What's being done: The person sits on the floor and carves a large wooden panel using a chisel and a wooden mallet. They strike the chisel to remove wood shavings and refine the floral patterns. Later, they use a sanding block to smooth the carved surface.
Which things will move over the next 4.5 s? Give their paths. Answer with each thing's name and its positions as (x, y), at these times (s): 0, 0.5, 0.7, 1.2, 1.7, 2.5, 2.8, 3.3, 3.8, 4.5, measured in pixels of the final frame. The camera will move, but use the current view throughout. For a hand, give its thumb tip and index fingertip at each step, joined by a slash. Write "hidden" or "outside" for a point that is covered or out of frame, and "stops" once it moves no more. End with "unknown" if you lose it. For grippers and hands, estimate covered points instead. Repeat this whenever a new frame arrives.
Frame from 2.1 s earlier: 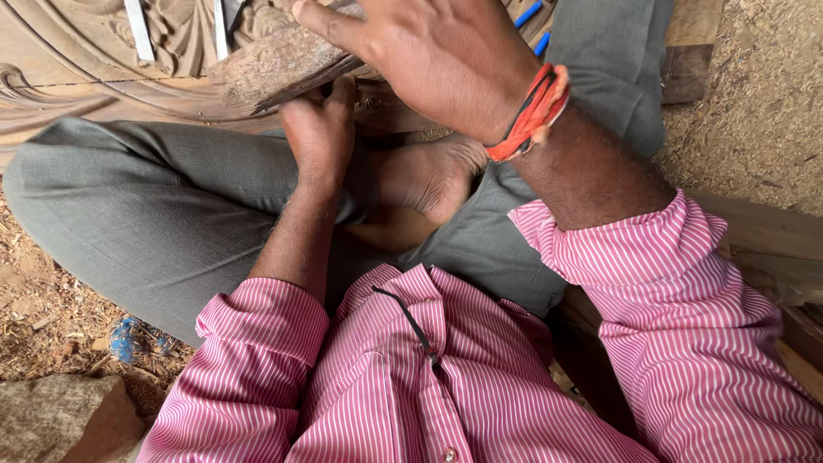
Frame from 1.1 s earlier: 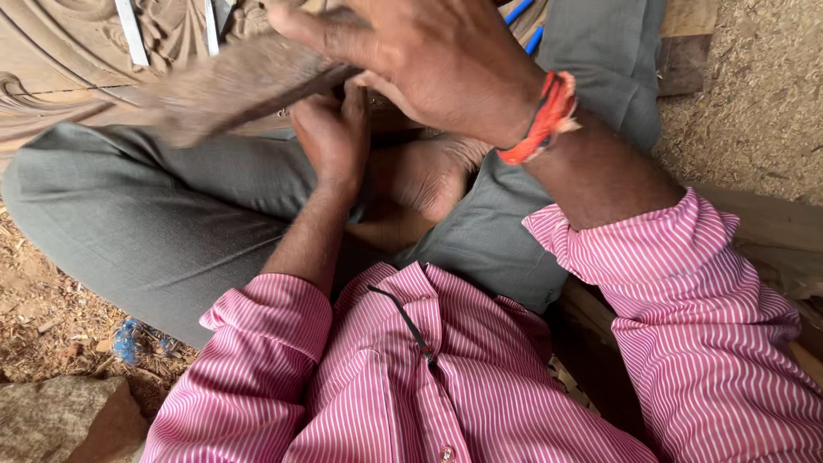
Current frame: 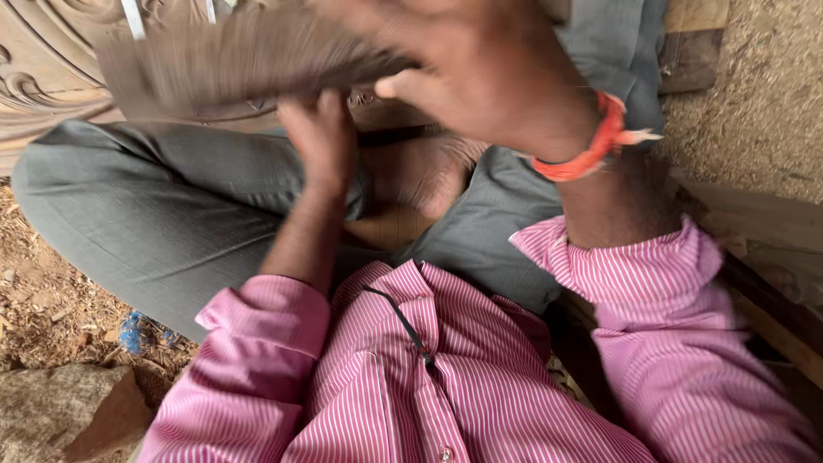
wooden mallet stick: (302, 49) (579, 62) (581, 66) (600, 59) (534, 61) (517, 68) (513, 65) (531, 61) (568, 58) (552, 69)
thin metal chisel: hidden hidden hidden (466, 34) (454, 43) (446, 56) (442, 54) (444, 53) (440, 49) (431, 62)
left hand: (338, 70)/(338, 78) (433, 16)/(425, 7) (447, 41)/(439, 30) (445, 60)/(443, 49) (440, 63)/(441, 55) (438, 61)/(444, 55) (438, 61)/(446, 56) (432, 61)/(443, 59) (433, 59)/(439, 62) (415, 73)/(425, 81)
right hand: (397, 77)/(360, 14) (560, 88)/(560, 61) (557, 89)/(580, 35) (555, 66)/(632, 26) (526, 75)/(582, 17) (499, 93)/(558, 41) (496, 84)/(553, 36) (505, 81)/(563, 40) (520, 84)/(586, 43) (489, 116)/(549, 81)

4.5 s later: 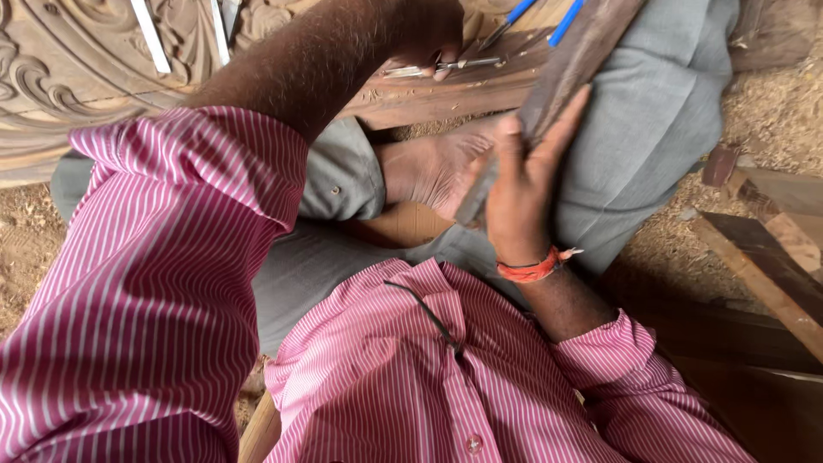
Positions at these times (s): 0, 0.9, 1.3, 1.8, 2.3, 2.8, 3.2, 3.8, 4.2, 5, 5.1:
wooden mallet stick: (568, 77) (576, 73) (584, 70) (563, 74) (521, 79) (517, 78) (505, 78) (534, 78) (536, 80) (503, 93) (513, 88)
thin metal chisel: (444, 67) (427, 40) (457, 53) (453, 59) (448, 70) (446, 67) (436, 71) (441, 74) (443, 76) (432, 82) (435, 82)
left hand: (427, 80)/(438, 87) (427, 50)/(437, 40) (452, 62)/(466, 51) (448, 68)/(457, 61) (438, 79)/(457, 69) (438, 76)/(455, 66) (449, 79)/(461, 77) (431, 76)/(443, 81) (429, 73)/(437, 86) (417, 89)/(432, 85) (414, 87)/(428, 87)
right hand: (498, 129)/(567, 88) (532, 110)/(609, 67) (538, 108)/(617, 67) (523, 104)/(599, 64) (495, 110)/(560, 63) (494, 116)/(557, 62) (484, 114)/(535, 72) (499, 114)/(561, 68) (506, 115)/(573, 77) (488, 135)/(568, 77) (484, 133)/(533, 89)

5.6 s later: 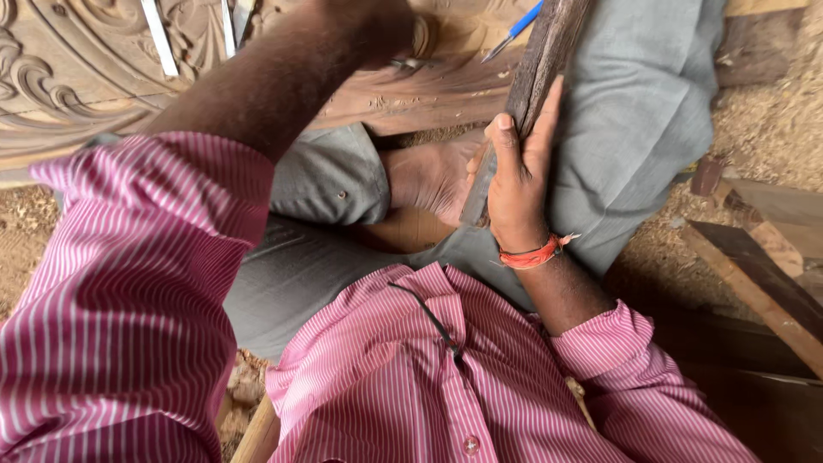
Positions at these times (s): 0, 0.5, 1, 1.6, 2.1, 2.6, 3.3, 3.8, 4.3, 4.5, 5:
wooden mallet stick: (534, 90) (568, 82) (590, 291) (683, 170) (668, 132) (623, 159) outside outside outside stops
thin metal chisel: (405, 62) (352, 105) (281, 140) (314, 37) (318, 4) (348, 63) outside outside outside stops
reddish-brown sandpaper piece: hidden outside outside outside outside outside outside outside outside outside (316, 11)
left hand: (399, 69)/(403, 63) (347, 110)/(349, 110) (282, 153)/(285, 161) (332, 49)/(327, 48) (344, 16)/(338, 23) (366, 69)/(362, 57) (285, 15)/(278, 23) outside outside (317, 18)/(305, 26) outside
right hand: (502, 119)/(553, 79) (491, 140)/(572, 76) (512, 251)/(526, 225) (579, 149)/(589, 136) (576, 133)/(590, 125) (539, 151)/(553, 139) (610, 43)/outside outside outside outside (541, 135)/(545, 99)

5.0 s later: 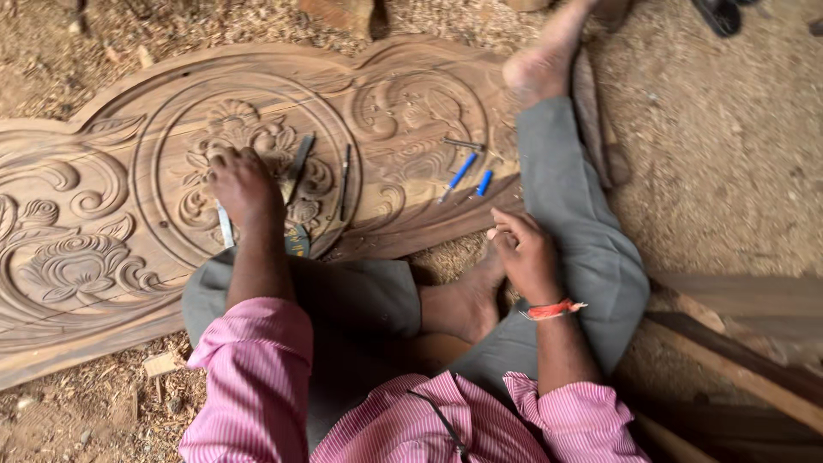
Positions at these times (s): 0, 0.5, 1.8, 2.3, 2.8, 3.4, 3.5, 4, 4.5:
reddish-brown sandpaper piece: (345, 172) (419, 194) hidden hidden hidden hidden hidden hidden hidden
blue pen: (459, 175) (459, 175) (459, 175) (459, 175) (499, 138) (521, 124) (521, 124) (521, 124) (507, 137)
blue pen cap: (484, 181) (484, 181) (484, 181) (484, 181) (488, 157) (521, 160) stops
left hand: (258, 161)/(248, 162) (404, 199)/(411, 185) (411, 204)/(414, 193) (411, 216)/(422, 203) (411, 211)/(421, 195) (420, 202)/(424, 190) (418, 210)/(423, 198) (406, 211)/(404, 213) (407, 212)/(414, 195)
right hand: (495, 234)/(494, 211) (492, 214)/(495, 195) (499, 199)/(503, 181) (457, 235)/(463, 200) (483, 183)/(484, 156) (463, 187)/(452, 170) (465, 185)/(455, 168) (506, 142)/(522, 128) (507, 139)/(523, 128)

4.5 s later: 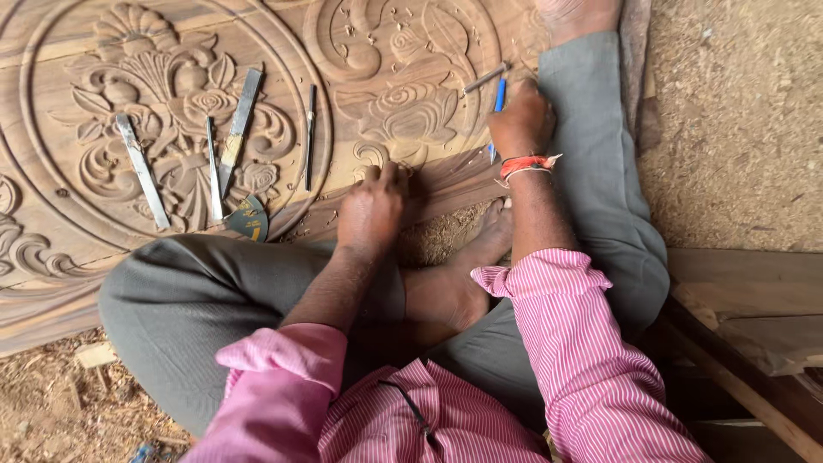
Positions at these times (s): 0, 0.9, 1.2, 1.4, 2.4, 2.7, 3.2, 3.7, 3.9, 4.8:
reddish-brown sandpaper piece: hidden hidden hidden hidden (310, 106) (248, 99) (327, 125) (322, 112) stops
blue pen: (499, 105) (248, 118) (218, 77) stops
dark green and yellow sanding piece: (247, 219) (247, 219) (247, 219) (247, 219) (247, 219) (278, 220) (425, 153) hidden hidden hidden
left hand: (381, 198)/(389, 177) (393, 196)/(393, 192) (389, 198)/(388, 189) (387, 196)/(387, 186) (320, 105)/(320, 101) (249, 101)/(252, 102) (303, 147)/(302, 109) (332, 118)/(299, 92) (333, 119)/(300, 92) (332, 113)/(297, 85)
right hand: (497, 104)/(515, 91) (251, 98)/(237, 94) (360, 124)/(350, 90) (512, 158)/(516, 138) (463, 173)/(460, 171) (286, 210)/(270, 199) (413, 165)/(420, 157) (403, 157)/(402, 147) (396, 153)/(400, 151) (406, 153)/(414, 148)

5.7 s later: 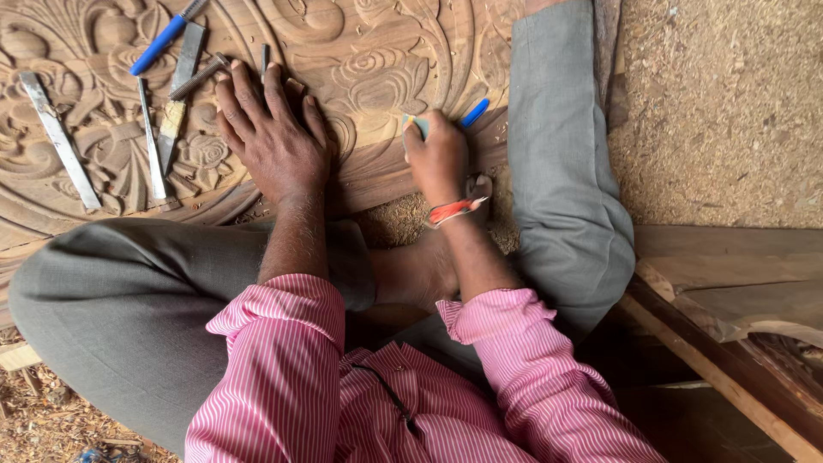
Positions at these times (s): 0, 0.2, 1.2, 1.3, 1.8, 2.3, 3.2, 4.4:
dark green and yellow sanding piece: (419, 126) (410, 141) (404, 122) (406, 124) (426, 126) (424, 129) (422, 133) (440, 99)
left hand: (304, 97)/(266, 65) (305, 101)/(268, 69) (302, 102)/(264, 73) (302, 102)/(264, 73) (300, 102)/(262, 71) (299, 101)/(261, 71) (300, 98)/(261, 65) (287, 120)/(271, 108)
right hand: (408, 121)/(415, 122) (401, 137)/(408, 140) (412, 126)/(408, 119) (415, 129)/(414, 126) (424, 130)/(430, 125) (408, 129)/(411, 126) (421, 126)/(431, 127) (449, 124)/(463, 89)

